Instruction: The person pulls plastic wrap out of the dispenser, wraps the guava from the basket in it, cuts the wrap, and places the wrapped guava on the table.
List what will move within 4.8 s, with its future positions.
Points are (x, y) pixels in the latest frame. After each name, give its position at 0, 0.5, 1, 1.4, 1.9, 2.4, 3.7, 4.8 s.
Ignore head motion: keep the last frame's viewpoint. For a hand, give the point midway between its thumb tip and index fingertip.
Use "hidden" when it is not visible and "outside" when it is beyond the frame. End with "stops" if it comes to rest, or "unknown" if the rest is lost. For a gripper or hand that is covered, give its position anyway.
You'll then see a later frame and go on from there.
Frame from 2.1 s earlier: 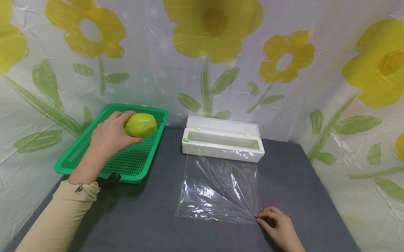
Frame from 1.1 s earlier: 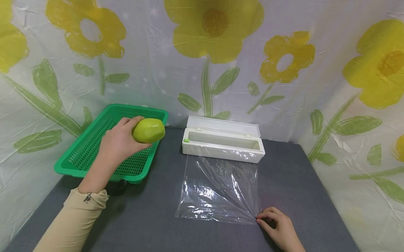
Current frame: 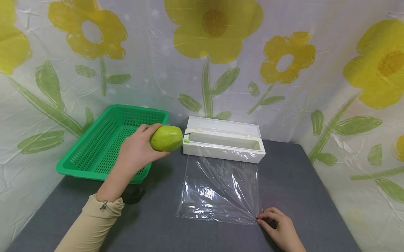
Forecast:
green guava: (167, 139) (173, 141) (176, 145) (180, 147) (187, 150) (192, 154) (209, 165) (219, 173)
left hand: (162, 139) (168, 142) (171, 146) (176, 148) (183, 151) (187, 155) (204, 165) (213, 174)

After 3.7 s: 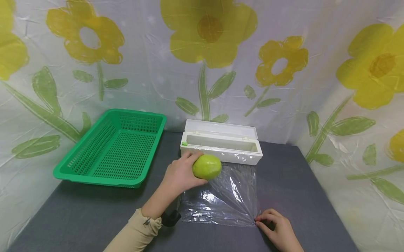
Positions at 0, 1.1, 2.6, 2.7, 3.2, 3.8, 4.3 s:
green guava: (206, 167) (217, 175) (222, 182) stops
left hand: (202, 167) (211, 176) (216, 181) (216, 181) (217, 181) (218, 181) (206, 186)

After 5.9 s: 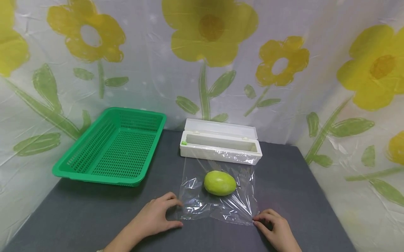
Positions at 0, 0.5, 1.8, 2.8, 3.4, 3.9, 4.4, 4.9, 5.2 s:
clear plastic wrap sheet: (218, 191) (218, 191) (218, 188) (218, 186) (219, 184) (220, 179) (220, 176) stops
left hand: (180, 216) (178, 215) (176, 206) (177, 205) (178, 199) (179, 191) (179, 185) (181, 177) (182, 172)
right hand: (249, 221) (249, 221) (251, 219) (258, 213) (259, 205) (260, 195) (259, 188) (257, 184) (257, 180)

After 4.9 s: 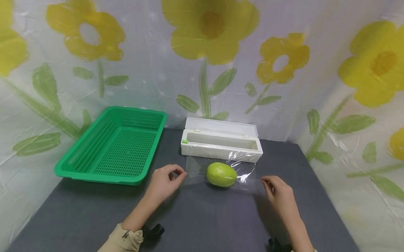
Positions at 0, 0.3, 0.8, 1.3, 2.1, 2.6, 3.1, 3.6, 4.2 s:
left hand: (182, 175) (183, 170) (182, 165) (183, 164) (185, 169) (187, 173) (186, 171) (192, 165) (215, 178)
right hand: (258, 181) (258, 177) (255, 172) (251, 172) (244, 176) (240, 178) (242, 179) (247, 171) (222, 175)

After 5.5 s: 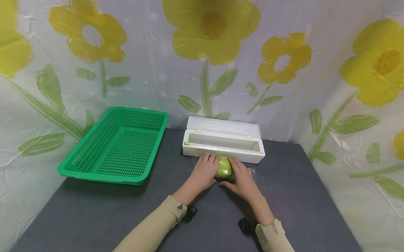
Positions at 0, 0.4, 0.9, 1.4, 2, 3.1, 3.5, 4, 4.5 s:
green guava: (223, 167) (222, 165) (222, 163) (221, 163) (224, 161) (223, 157) (225, 156) (226, 153) (230, 137)
clear plastic wrap sheet: (223, 166) (223, 164) (223, 162) (222, 161) (225, 159) (223, 156) (225, 155) (226, 152) (230, 137)
left hand: (214, 168) (214, 165) (214, 162) (215, 163) (220, 163) (216, 155) (217, 154) (216, 152) (219, 136)
right hand: (221, 169) (222, 166) (221, 165) (218, 163) (221, 161) (221, 157) (225, 156) (226, 154) (230, 140)

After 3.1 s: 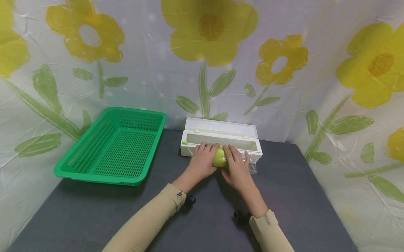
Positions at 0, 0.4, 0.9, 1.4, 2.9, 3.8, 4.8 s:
green guava: (221, 157) (222, 156) (224, 153) (228, 138) (240, 103) (233, 142) (220, 172)
clear plastic wrap sheet: (221, 156) (222, 156) (224, 153) (228, 138) (236, 111) (232, 142) (220, 169)
left hand: (214, 156) (215, 155) (213, 152) (217, 136) (226, 103) (222, 143) (208, 171)
right hand: (219, 158) (223, 157) (223, 154) (228, 140) (240, 107) (235, 144) (222, 174)

